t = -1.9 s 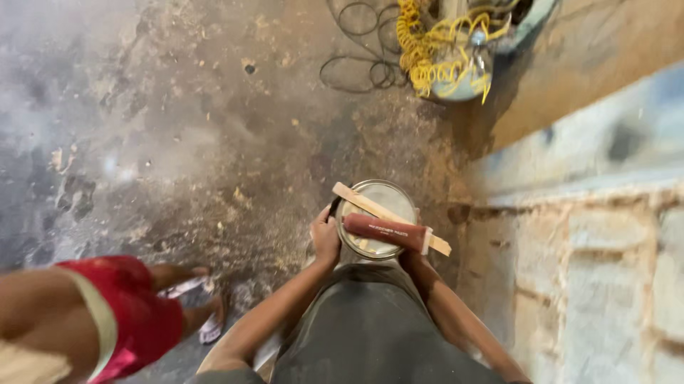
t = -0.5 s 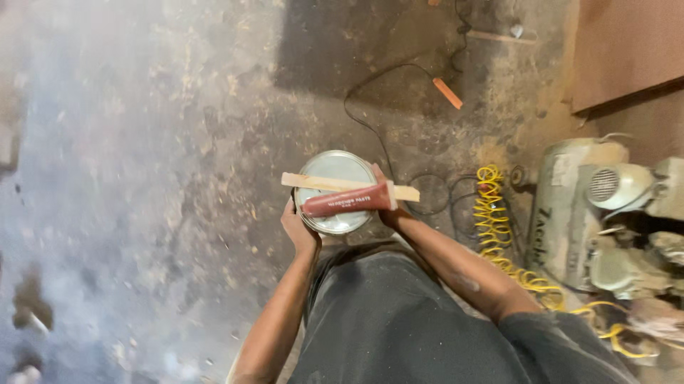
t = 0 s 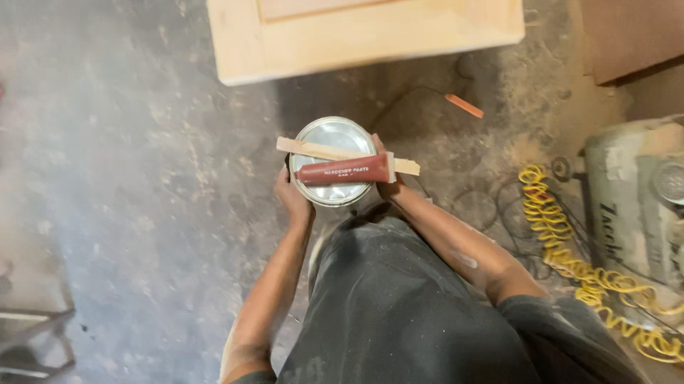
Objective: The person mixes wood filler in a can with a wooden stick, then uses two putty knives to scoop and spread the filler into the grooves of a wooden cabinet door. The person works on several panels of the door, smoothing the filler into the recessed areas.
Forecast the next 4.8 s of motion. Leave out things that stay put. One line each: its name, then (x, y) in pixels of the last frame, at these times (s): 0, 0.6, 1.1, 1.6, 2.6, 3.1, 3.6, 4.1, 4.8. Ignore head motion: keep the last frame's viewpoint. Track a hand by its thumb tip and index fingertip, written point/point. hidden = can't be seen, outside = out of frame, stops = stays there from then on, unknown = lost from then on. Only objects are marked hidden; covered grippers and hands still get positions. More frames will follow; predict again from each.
metal can of wood filler: (333, 163) outside (222, 3) (220, 37) stops
round metal can lid: (333, 158) outside outside (212, 23) stops
wooden stirring stick: (347, 156) (238, 7) (233, 12) (248, 35) stops
red tube of hardener paste: (345, 171) outside outside (191, 12) stops
flat steel putty knife: (287, 169) hidden hidden (207, 54) (174, 113) (153, 58) (171, 68) (198, 57) (165, 74)
flat steel putty knife: hidden hidden hidden (200, 79) (183, 112) (143, 45) (175, 44) (96, 38) (115, 30)
left hand: (301, 169)/(301, 158) (231, 63)/(230, 59) (228, 55)/(231, 46) (198, 54)/(200, 61) (172, 111)/(183, 108) (156, 69)/(168, 42) (163, 70)/(175, 51) (203, 49)/(208, 56) (189, 53)/(199, 59)
right hand: (376, 139)/(352, 143) (263, 47)/(264, 28) (275, 45)/(286, 39) (291, 128)/(291, 133) (190, 133)/(187, 114) (145, 77)/(137, 39) (169, 52)/(182, 33) (108, 66)/(88, 22) (116, 55)/(93, 21)

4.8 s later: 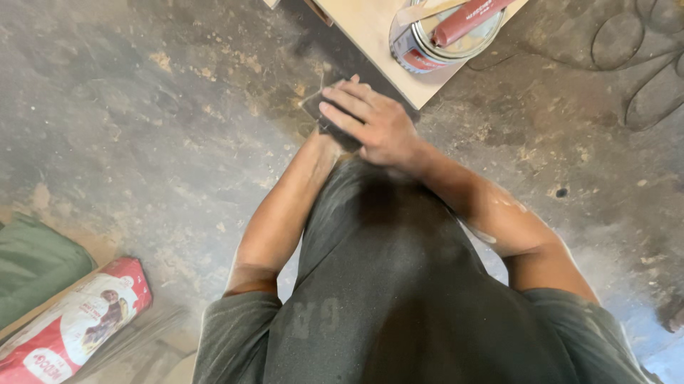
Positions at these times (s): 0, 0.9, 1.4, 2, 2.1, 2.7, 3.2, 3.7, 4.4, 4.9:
flat steel putty knife: (333, 124) (318, 85) (318, 87) (314, 91) (307, 112) (309, 106) (310, 106) (279, 97) hidden hidden
flat steel putty knife: (332, 111) (314, 128) (306, 143) (301, 147) (312, 130) (355, 60) (330, 76) (353, 93) (340, 80) (343, 76)
left hand: (340, 82)/(361, 80) (322, 80)/(341, 78) (326, 79)/(345, 76) (317, 78)/(334, 85) (323, 78)/(338, 90) (286, 83)/(297, 88) (296, 88)/(305, 84) (262, 84)/(268, 79) (317, 120)/(314, 104) (307, 113)/(312, 98)
right hand: (337, 137)/(320, 118) (323, 138)/(305, 124) (327, 133)/(305, 117) (325, 136)/(294, 126) (327, 100)/(303, 84) (365, 34)/(350, 38) (330, 35)/(323, 61) (344, 65)/(353, 70) (350, 63)/(344, 70) (352, 59)/(344, 64)

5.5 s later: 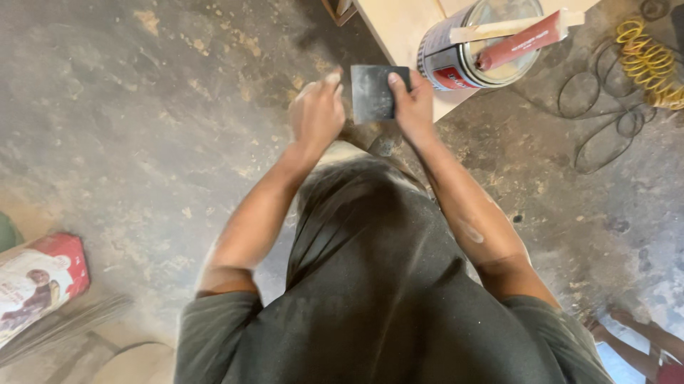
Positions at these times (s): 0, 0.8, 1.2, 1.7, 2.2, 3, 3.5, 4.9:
round metal can lid: (502, 39) (502, 39) (502, 39) (502, 39) (502, 39) (502, 39) (502, 39) (484, 73)
wooden stirring stick: (513, 27) (513, 27) (513, 27) (513, 27) (513, 27) (513, 27) (513, 27) (556, 69)
red tube of hardener paste: (522, 43) (522, 43) (522, 43) (522, 43) (522, 43) (407, 37) outside outside
flat steel putty knife: hidden hidden hidden (306, 112) (338, 84) (294, 15) outside outside
flat steel putty knife: (378, 94) (372, 93) (368, 98) (383, 85) (340, 50) hidden hidden hidden
left hand: (340, 88)/(342, 69) (334, 115)/(344, 97) (328, 111)/(336, 96) (293, 94)/(307, 90) (323, 68)/(334, 66) outside outside outside
right hand: (389, 76)/(380, 79) (386, 80)/(379, 84) (383, 84)/(381, 92) (394, 89)/(395, 82) (491, 77)/(490, 50) (403, 71)/(416, 40) (376, 15)/outside (509, 87)/(521, 97)

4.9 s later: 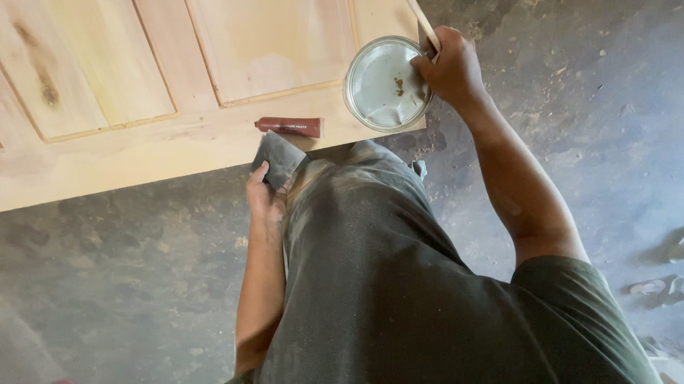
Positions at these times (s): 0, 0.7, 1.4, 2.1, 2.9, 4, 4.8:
round metal can lid: (388, 84) outside (331, 66) stops
wooden stirring stick: (424, 23) outside outside outside (395, 11) (485, 128) (460, 90)
flat steel putty knife: (279, 161) (265, 149) (276, 175) (272, 170) (274, 156) (271, 106) (265, 106)
left hand: (265, 163)/(268, 154) (252, 151)/(254, 143) (264, 179)/(267, 171) (259, 175)/(262, 166) (257, 167)/(262, 155) (253, 106)/(263, 95) (250, 99)/(264, 80)
right hand: (416, 61)/(432, 56) outside outside (353, 20)/(355, 19) (435, 26)/(426, 21) (467, 122)/(464, 123) (406, 101)/(410, 97)

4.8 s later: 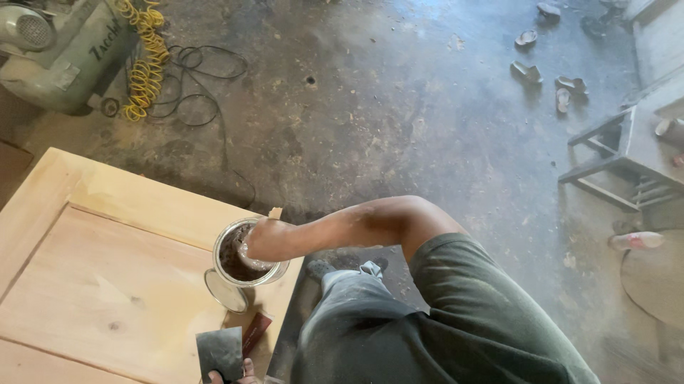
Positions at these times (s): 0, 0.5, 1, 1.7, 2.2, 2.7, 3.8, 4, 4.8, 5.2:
wooden stirring stick: (273, 217) (268, 221) (268, 208) (286, 198) hidden hidden (292, 209) (291, 206) (242, 282) (226, 283)
flat steel putty knife: (220, 354) (224, 357) (225, 355) (233, 356) (236, 353) (232, 347) (224, 316) (220, 310) (219, 329) (217, 346)
flat steel putty knife: hidden hidden hidden hidden (214, 356) hidden (199, 327) (191, 325) (189, 346) (182, 358)
left hand: (205, 363)/(204, 343) (206, 367)/(208, 343) (208, 364)/(206, 345) (224, 378)/(226, 367) (225, 375)/(230, 365) (221, 370)/(226, 358) (208, 338)/(215, 338) (205, 326)/(214, 331) (205, 349)/(217, 339) (200, 367)/(207, 353)
right hand: (266, 249)/(265, 246) (267, 250)/(264, 244) (267, 242)/(265, 237) (281, 237)/(278, 223) (264, 245)/(265, 238) (268, 253)/(268, 250) (322, 191)/(318, 188) (318, 192)/(316, 186) (269, 243)/(251, 253) (252, 240)/(228, 255)

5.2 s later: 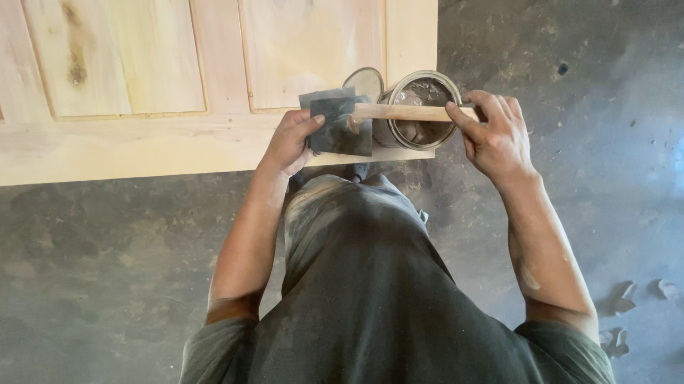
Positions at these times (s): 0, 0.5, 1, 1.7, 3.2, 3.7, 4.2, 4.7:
wooden stirring stick: (411, 112) (455, 107) (461, 114) (468, 121) (496, 104) (493, 106) (491, 108) (499, 123)
flat steel putty knife: (342, 126) (341, 117) (333, 133) (337, 122) (417, 92) (406, 85) (403, 85) (399, 86)
flat steel putty knife: (323, 97) (318, 91) (313, 109) (316, 102) hidden hidden hidden hidden
left hand: (321, 118)/(333, 118) (322, 112)/(328, 118) (313, 128)/(319, 135) (319, 119)/(325, 128) (394, 80)/(407, 84) (383, 76)/(396, 81) (380, 79)/(395, 82) (377, 80)/(390, 82)
right hand: (466, 122)/(449, 106) (503, 120)/(495, 110) (422, 121)/(429, 120) (509, 130)/(511, 121) (540, 132)/(541, 121) (543, 133)/(542, 121) (546, 137)/(546, 126) (558, 146)/(559, 135)

